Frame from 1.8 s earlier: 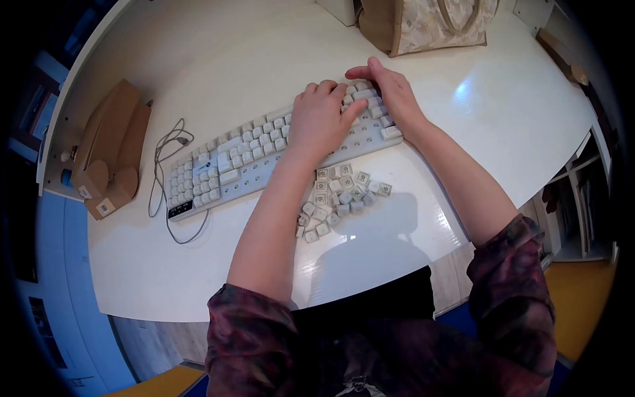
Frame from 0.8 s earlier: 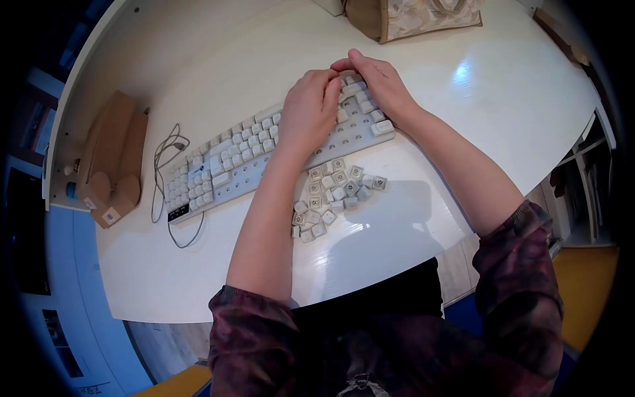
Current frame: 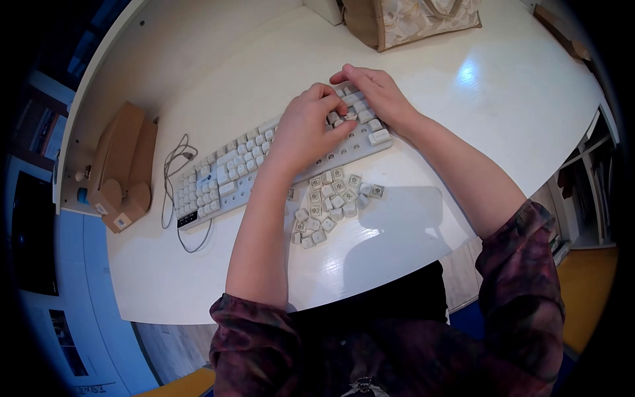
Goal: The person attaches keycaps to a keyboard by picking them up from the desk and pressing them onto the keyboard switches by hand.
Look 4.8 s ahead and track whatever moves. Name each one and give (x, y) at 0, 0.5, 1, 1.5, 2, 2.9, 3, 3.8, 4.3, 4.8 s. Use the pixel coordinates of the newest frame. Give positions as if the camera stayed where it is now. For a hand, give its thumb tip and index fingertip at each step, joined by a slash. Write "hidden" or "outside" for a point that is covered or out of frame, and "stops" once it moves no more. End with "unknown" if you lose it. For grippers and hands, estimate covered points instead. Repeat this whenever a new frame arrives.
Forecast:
white keycap: (350, 116) (377, 158) (368, 177) stops
left hand: (350, 125)/(338, 115) (371, 168)/(367, 149) (340, 129)/(315, 96) (347, 125)/(322, 94) (327, 107)/(324, 96) (319, 100)/(320, 95) (321, 101)/(320, 94) (331, 132)/(321, 96) (329, 130)/(320, 98) (324, 127)/(312, 98)
right hand: (344, 69)/(334, 85) (344, 67)/(335, 87) (338, 78)/(328, 89) (334, 89)/(327, 91) (339, 128)/(334, 100) (334, 127)/(328, 90) (335, 126)/(328, 90) (341, 124)/(328, 93) (343, 123)/(345, 113) (341, 122)/(339, 118)

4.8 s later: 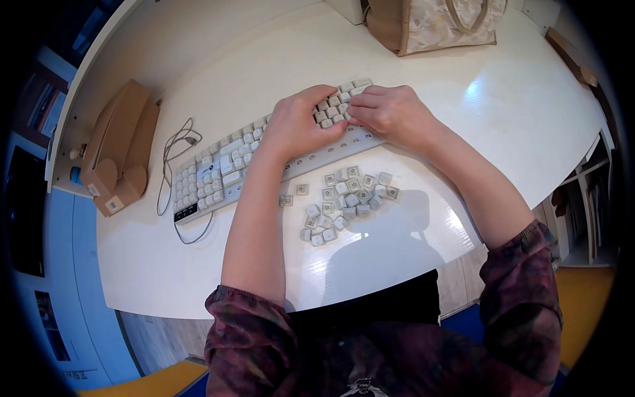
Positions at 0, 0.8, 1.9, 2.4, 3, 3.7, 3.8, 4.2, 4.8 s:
left hand: (343, 123)/(332, 93) (335, 113)/(330, 92) (343, 122)/(332, 92) (359, 118)/(349, 94) (363, 119)/(336, 113) (331, 89)/(328, 95) (331, 88)/(328, 93) (337, 95)/(331, 98) (344, 112)/(338, 102)
right hand: (361, 120)/(359, 116) (354, 120)/(350, 109) (358, 113)/(355, 106) (362, 82)/(353, 84) (360, 79)/(353, 84) (353, 98)/(352, 87) (346, 108)/(349, 88) (346, 114)/(346, 89) (360, 117)/(344, 92)

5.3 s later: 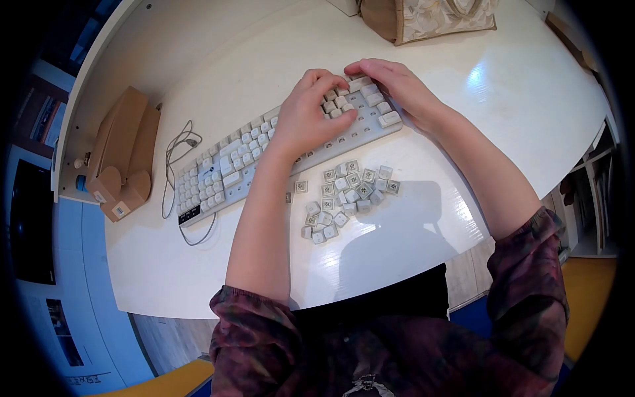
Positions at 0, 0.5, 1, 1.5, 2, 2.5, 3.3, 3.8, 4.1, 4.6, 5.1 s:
white keycap: hidden hidden hidden hidden hidden hidden (365, 129) (412, 142) (415, 150) stops
left hand: (353, 115)/(343, 95) (354, 114)/(348, 92) (371, 109)/(368, 87) (387, 127)/(391, 109) (394, 142)/(395, 111) (388, 137)/(384, 112) (370, 135)/(365, 120) (339, 102)/(330, 82) (333, 117)/(319, 91) (342, 119)/(325, 90) (340, 121)/(326, 89)
right hand: (362, 64)/(346, 74) (369, 53)/(350, 69) (365, 53)/(348, 71) (365, 52)/(350, 72) (362, 57)/(349, 78) (361, 59)/(349, 77) (357, 57)/(347, 75) (359, 61)/(348, 76) (352, 72)/(345, 77) (349, 114)/(338, 91) (349, 118)/(336, 93)

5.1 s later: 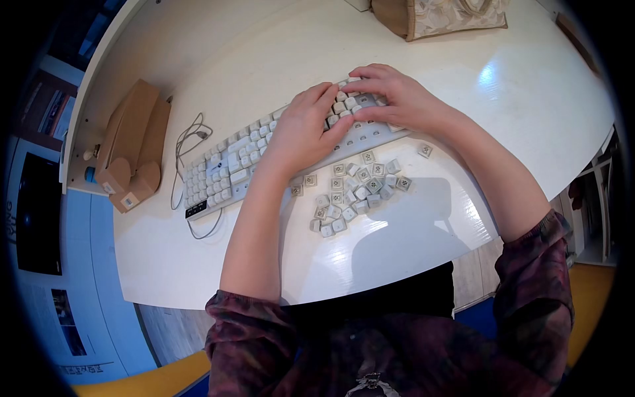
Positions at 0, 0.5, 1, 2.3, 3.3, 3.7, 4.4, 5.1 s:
white keycap: (357, 110) (358, 111) (358, 111) hidden hidden (389, 133) (392, 166) (392, 166)
left hand: (349, 118)/(335, 85) (349, 117)/(348, 99) (357, 114)/(355, 104) (365, 108)/(341, 78) (330, 98)/(329, 92) (394, 140)/(389, 124) (352, 125)/(331, 118) (353, 112)/(329, 82)
right hand: (358, 115)/(345, 89) (357, 86)/(347, 85) (357, 83)/(349, 86) (356, 88)/(348, 83) stops

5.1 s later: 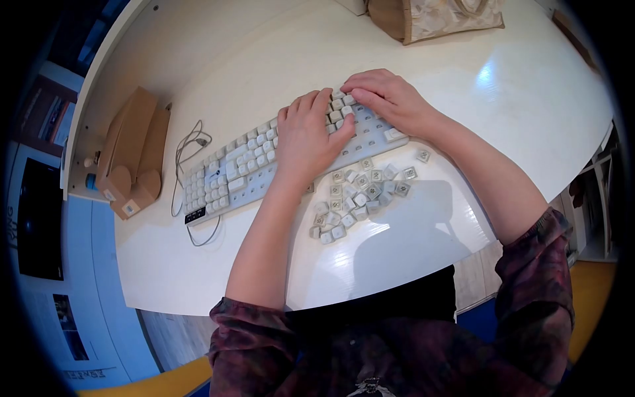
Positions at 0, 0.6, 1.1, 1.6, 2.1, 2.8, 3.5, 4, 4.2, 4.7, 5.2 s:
white keycap: hidden hidden hidden hidden (342, 123) (342, 122) (374, 142) (399, 159) stops
left hand: (349, 118)/(326, 88) (348, 115)/(336, 87) (344, 128)/(335, 92) (345, 122)/(336, 94) (344, 128)/(336, 97) (342, 128)/(337, 119) (373, 140)/(374, 135) (388, 149)/(391, 144) (342, 111)/(341, 104) (327, 135)/(321, 125) (333, 137)/(317, 102)

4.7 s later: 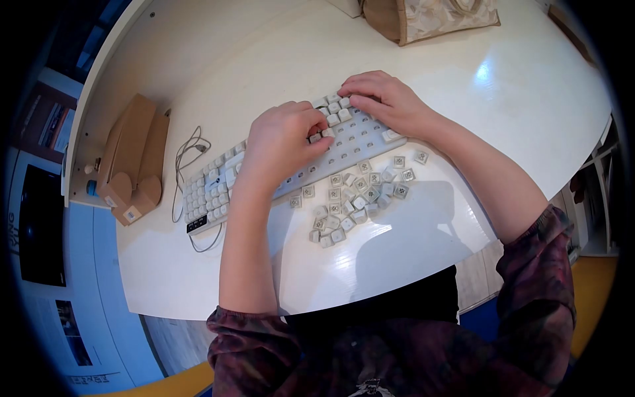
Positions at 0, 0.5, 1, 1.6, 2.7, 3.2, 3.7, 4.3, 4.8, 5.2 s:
white keycap: hidden hidden hidden hidden (318, 139) (318, 139) (376, 157) (383, 161) stops
left hand: (326, 140)/(319, 130) (331, 141)/(315, 107) (334, 132)/(319, 99) (336, 132)/(321, 100) (318, 112)/(318, 101) (327, 120)/(311, 114) (386, 170)/(375, 153) (326, 130)/(315, 108) (327, 143)/(311, 102) (326, 136)/(313, 103)

